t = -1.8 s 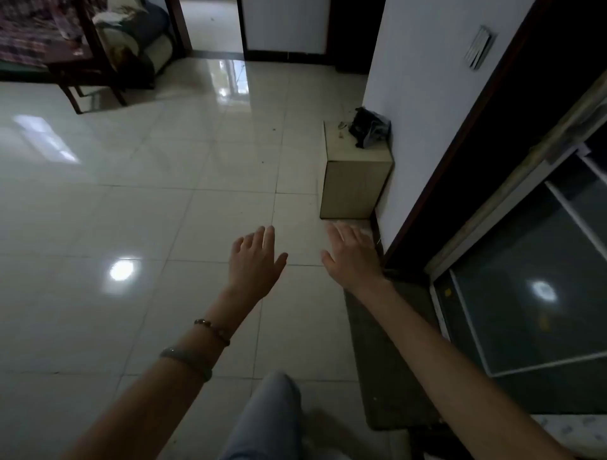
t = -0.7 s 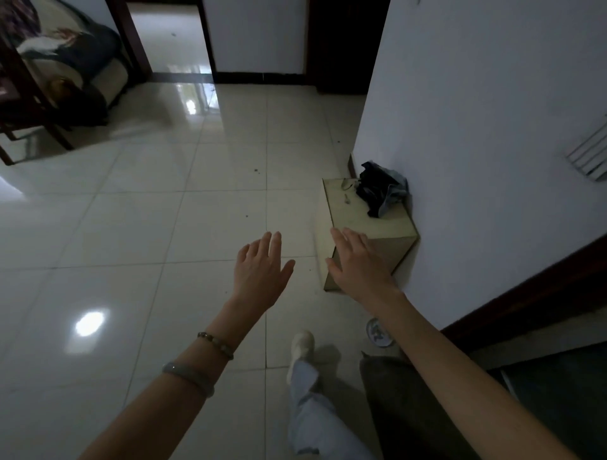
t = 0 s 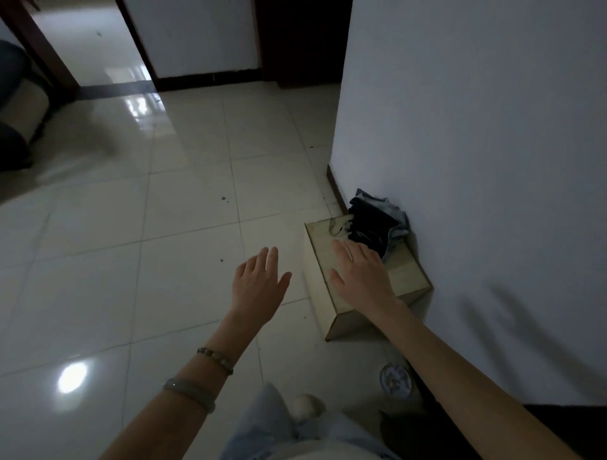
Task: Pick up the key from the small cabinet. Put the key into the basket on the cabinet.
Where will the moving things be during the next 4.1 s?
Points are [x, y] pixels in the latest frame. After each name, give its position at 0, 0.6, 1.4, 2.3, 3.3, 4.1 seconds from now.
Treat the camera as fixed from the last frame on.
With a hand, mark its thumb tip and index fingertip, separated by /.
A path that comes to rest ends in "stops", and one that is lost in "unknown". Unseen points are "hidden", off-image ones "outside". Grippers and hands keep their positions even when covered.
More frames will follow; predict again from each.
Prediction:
small silver key: [338, 249] [338, 249] [338, 249] [338, 248] [304, 148] [263, 93]
left hand: [288, 273]/[271, 248] [301, 191]/[301, 172] [319, 215]/[329, 200] [322, 256]/[329, 243] [286, 151]/[287, 130] [241, 103]/[232, 85]
right hand: [331, 267]/[337, 239] [331, 204]/[344, 188] [341, 221]/[351, 217] [338, 255]/[339, 255] [310, 136]/[309, 135] [262, 77]/[261, 78]

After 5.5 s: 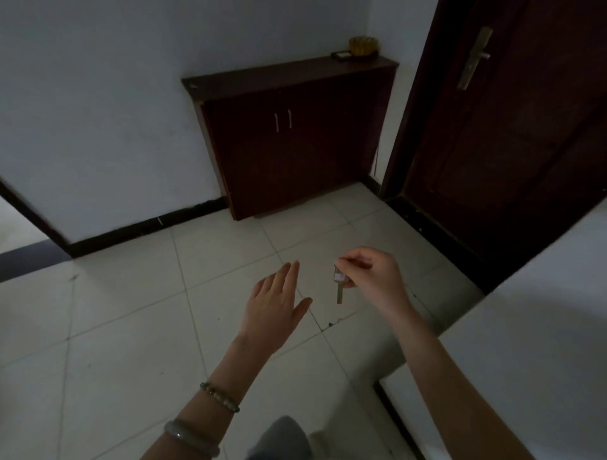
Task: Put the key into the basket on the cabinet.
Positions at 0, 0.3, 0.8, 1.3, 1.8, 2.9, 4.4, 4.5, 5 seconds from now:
small silver key: [340, 284] [332, 214] [327, 133] [354, 94] [372, 70] [365, 34] [361, 44] stops
left hand: [311, 297]/[294, 260] [311, 226]/[299, 202] [311, 146]/[307, 129] [342, 113]/[337, 101] [362, 86]/[358, 75] [356, 45]/[353, 35] [363, 45]/[362, 40] [364, 44]/[361, 40] [362, 36]/[359, 27]
right hand: [337, 265]/[336, 263] [331, 201]/[329, 199] [329, 125]/[327, 126] [356, 89]/[355, 86] [372, 66]/[372, 63] [365, 32]/[365, 29] [363, 43]/[363, 47] [364, 40]/[364, 43] [370, 29]/[372, 19]

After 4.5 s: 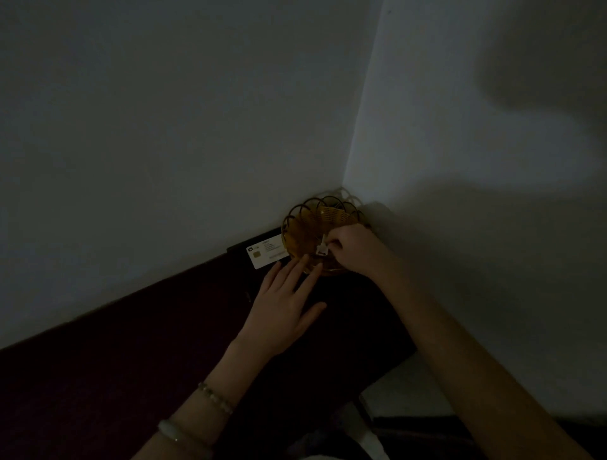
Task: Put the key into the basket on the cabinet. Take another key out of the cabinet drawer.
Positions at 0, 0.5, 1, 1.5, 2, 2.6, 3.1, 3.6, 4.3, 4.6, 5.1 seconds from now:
left hand: [325, 301]/[319, 263] [311, 322]/[299, 270] [300, 413]/[280, 340] outside unknown
right hand: [331, 242]/[330, 250] [346, 298]/[356, 249] [333, 422]/[366, 358] outside unknown

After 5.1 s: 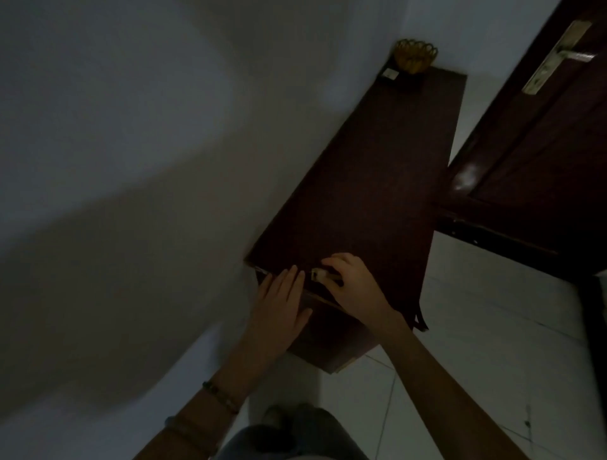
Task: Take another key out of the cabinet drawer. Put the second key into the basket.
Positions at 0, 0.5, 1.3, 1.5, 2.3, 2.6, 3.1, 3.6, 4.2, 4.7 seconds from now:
brass key with ring: [323, 276] [321, 278] [407, 290] [484, 304] outside outside [580, 138] [535, 80] [483, 51] [450, 31]
left hand: [305, 315]/[297, 278] [304, 320]/[298, 284] [372, 302]/[374, 264] [441, 318]/[445, 279] outside [583, 217]/[575, 191] [548, 150]/[542, 128] [515, 94]/[506, 78] [464, 72]/[454, 56] [440, 65]/[433, 48]
right hand: [322, 277]/[323, 260] [319, 275]/[315, 273] [416, 265]/[417, 268] [498, 283]/[502, 288] outside outside [585, 125]/[591, 123] [535, 71]/[539, 70] [479, 44]/[484, 40] [448, 26]/[451, 22]

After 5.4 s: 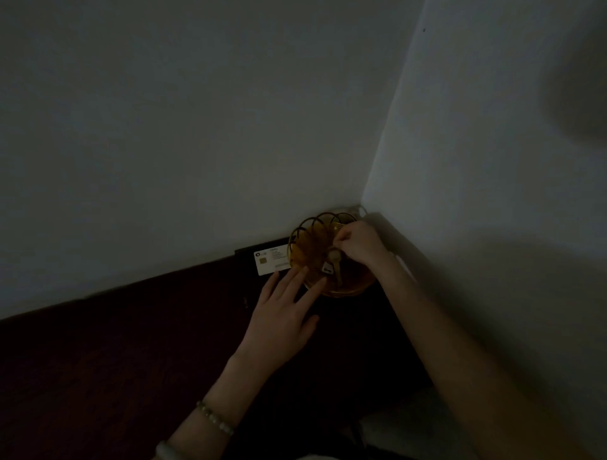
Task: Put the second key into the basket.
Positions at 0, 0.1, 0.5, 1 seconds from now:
left hand: [319, 315]/[326, 274] [317, 316]/[324, 276] [314, 303]/[310, 260] [343, 344]/[346, 287]
right hand: [335, 243]/[332, 247] [337, 244]/[335, 249] [355, 257]/[364, 247] [386, 362]/[427, 311]

